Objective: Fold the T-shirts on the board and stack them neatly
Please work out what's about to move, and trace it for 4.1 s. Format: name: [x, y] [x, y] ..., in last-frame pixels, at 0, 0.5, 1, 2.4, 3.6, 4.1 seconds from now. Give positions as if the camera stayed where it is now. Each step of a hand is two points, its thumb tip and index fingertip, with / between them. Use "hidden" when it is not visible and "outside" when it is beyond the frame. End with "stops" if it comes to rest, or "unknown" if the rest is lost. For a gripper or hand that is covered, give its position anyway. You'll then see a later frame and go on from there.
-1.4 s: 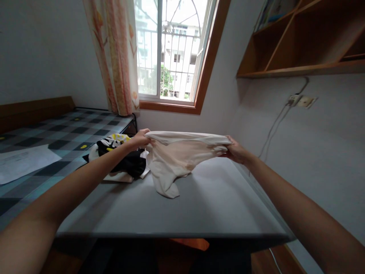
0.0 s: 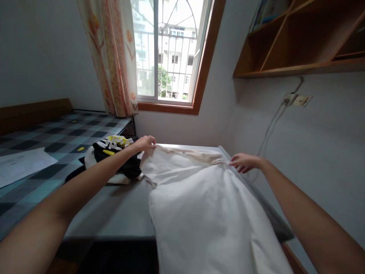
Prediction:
white T-shirt: [205, 213] [196, 201] [196, 205] [206, 190] [200, 193] [200, 192]
left hand: [156, 147]/[155, 145] [172, 171]/[167, 167] [170, 165]/[170, 158] [172, 153]/[179, 143] [158, 148]/[157, 149] [156, 138]/[153, 146]
right hand: [229, 165]/[230, 162] [206, 169]/[203, 164] [216, 167]/[217, 167] [229, 143]/[230, 138] [208, 161]/[209, 157] [205, 163]/[206, 159]

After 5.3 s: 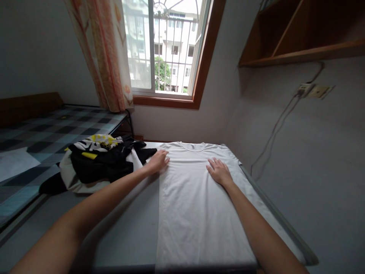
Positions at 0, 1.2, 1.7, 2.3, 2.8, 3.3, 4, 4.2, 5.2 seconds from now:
black T-shirt with yellow and white print: [98, 143] [98, 143] [98, 143] [98, 143] [98, 143] [98, 143] [97, 131] [118, 128] [150, 156]
left hand: [168, 159]/[169, 154] [172, 161]/[169, 155] [171, 161]/[169, 154] [185, 171]/[183, 161] [184, 171]/[183, 161] [158, 150]/[161, 147] [102, 116]/[95, 123] [115, 102]/[116, 111] [152, 157]/[157, 139]

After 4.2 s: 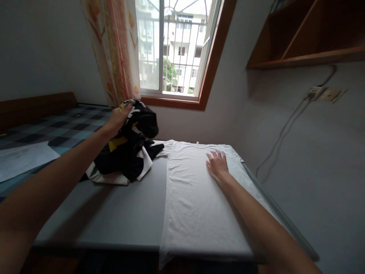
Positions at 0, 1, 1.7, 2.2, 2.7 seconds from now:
black T-shirt with yellow and white print: [134, 126] [163, 151] [160, 151] [174, 134] [164, 175]
left hand: [131, 103]/[130, 110] [164, 152]/[167, 137] [160, 150]/[167, 135] [139, 125]/[141, 126] [148, 137]/[152, 127]
right hand: [206, 160]/[205, 154] [180, 125]/[181, 124] [176, 138]/[178, 134] unknown

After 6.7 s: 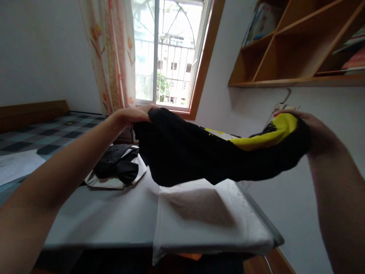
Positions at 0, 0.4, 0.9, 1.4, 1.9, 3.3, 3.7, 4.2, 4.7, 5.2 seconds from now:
black T-shirt with yellow and white print: [208, 156] [207, 196] [206, 188] [205, 189] [203, 191] [197, 190] [197, 186] [207, 192] [206, 195] [206, 195]
left hand: [159, 117]/[159, 115] [164, 143]/[162, 139] [161, 155]/[159, 154] [161, 154]/[161, 149] [163, 145]/[161, 145] [165, 147]/[162, 148] [166, 137]/[166, 138] [162, 158]/[167, 154] [169, 167]/[171, 166] [175, 167]/[175, 164]
right hand: [253, 129]/[250, 130] [232, 152]/[233, 150] [225, 166]/[227, 162] [220, 164]/[223, 159] [222, 153]/[223, 153] [204, 151]/[205, 151] [212, 142]/[212, 142] [223, 164]/[220, 165] [217, 177]/[212, 171] [215, 172]/[214, 170]

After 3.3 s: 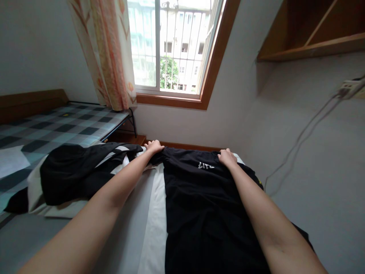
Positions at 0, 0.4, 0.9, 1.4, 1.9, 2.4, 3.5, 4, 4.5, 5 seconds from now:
black T-shirt with yellow and white print: [206, 209] [207, 206] [224, 236] [221, 230] [220, 227] outside [212, 265] [211, 261] [209, 265] outside
left hand: [165, 147]/[161, 147] [166, 135]/[166, 135] [155, 169]/[163, 163] [166, 180]/[170, 177] [175, 179]/[176, 174] [162, 259]/[176, 238] [163, 181]/[166, 167] [162, 160]/[162, 158] [154, 164]/[155, 161] [130, 144]/[131, 143]
right hand: [219, 154]/[219, 153] [232, 143]/[231, 141] [255, 186]/[246, 183] [240, 201]/[232, 188] [235, 190]/[234, 186] [358, 264]/[316, 233] [254, 184]/[250, 183] [275, 173]/[270, 167] [270, 175]/[269, 171] unknown

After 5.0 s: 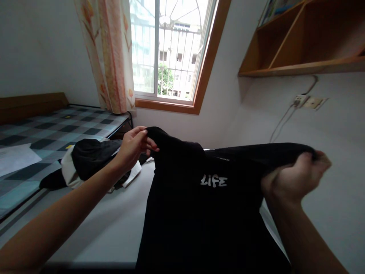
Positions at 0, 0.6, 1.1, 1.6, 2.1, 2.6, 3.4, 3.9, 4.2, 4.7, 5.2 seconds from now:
black T-shirt with yellow and white print: [205, 213] [192, 196] [192, 194] [190, 191] [190, 197] [194, 199] hidden hidden [194, 199] [194, 200] [193, 196]
left hand: [150, 131]/[148, 132] [165, 150]/[165, 146] [170, 145]/[168, 147] [165, 140]/[165, 142] [179, 151]/[179, 148] [179, 152]/[178, 147] [179, 151]/[178, 147] [179, 151]/[178, 147] [179, 151]/[178, 147] [178, 151]/[177, 148] [158, 147]/[156, 146]

